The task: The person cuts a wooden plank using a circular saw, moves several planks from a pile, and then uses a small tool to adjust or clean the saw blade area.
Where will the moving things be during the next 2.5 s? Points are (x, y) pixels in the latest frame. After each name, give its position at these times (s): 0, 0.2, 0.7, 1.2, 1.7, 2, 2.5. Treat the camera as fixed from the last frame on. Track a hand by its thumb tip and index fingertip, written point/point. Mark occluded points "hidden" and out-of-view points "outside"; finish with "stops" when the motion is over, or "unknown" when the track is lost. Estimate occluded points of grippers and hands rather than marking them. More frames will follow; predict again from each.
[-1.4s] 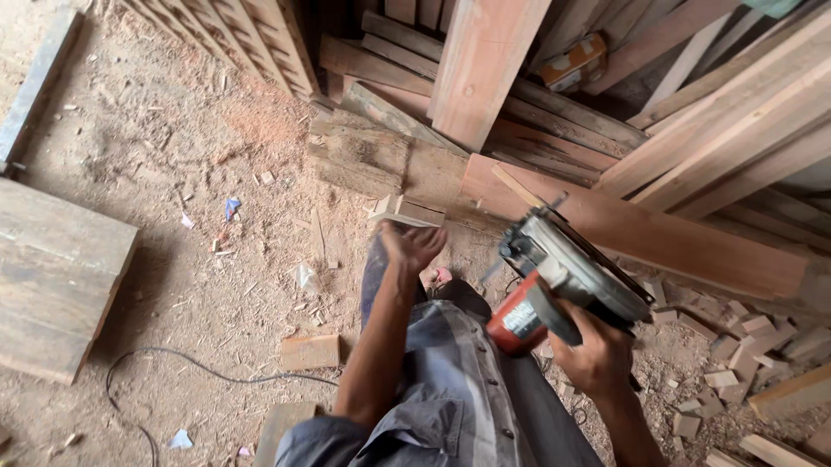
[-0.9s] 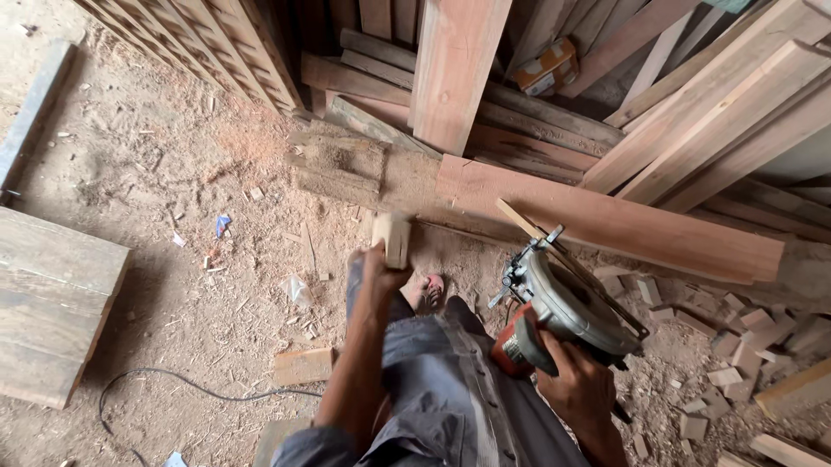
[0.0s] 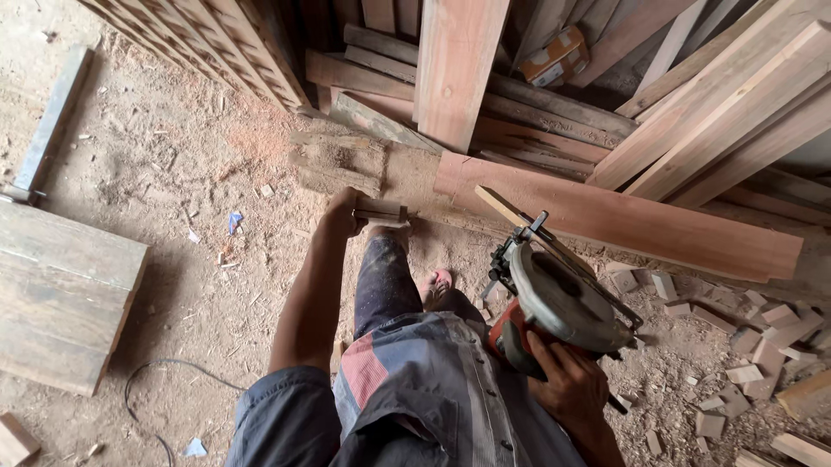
red and silver circular saw: (552, 301) (533, 291) (444, 255) (429, 251) (405, 250) (394, 250) (370, 238)
left hand: (362, 194)/(370, 202) (352, 203)/(360, 208) (396, 242)/(380, 223) (380, 244)/(373, 226) (359, 243)/(353, 223) (349, 244)/(340, 227) (325, 239)/(322, 220)
right hand: (537, 372)/(533, 331) (536, 339)/(534, 309) (474, 285)/(464, 267) (464, 283)/(466, 279) (433, 281)/(430, 271) (423, 280)/(415, 263) (389, 264)/(383, 253)

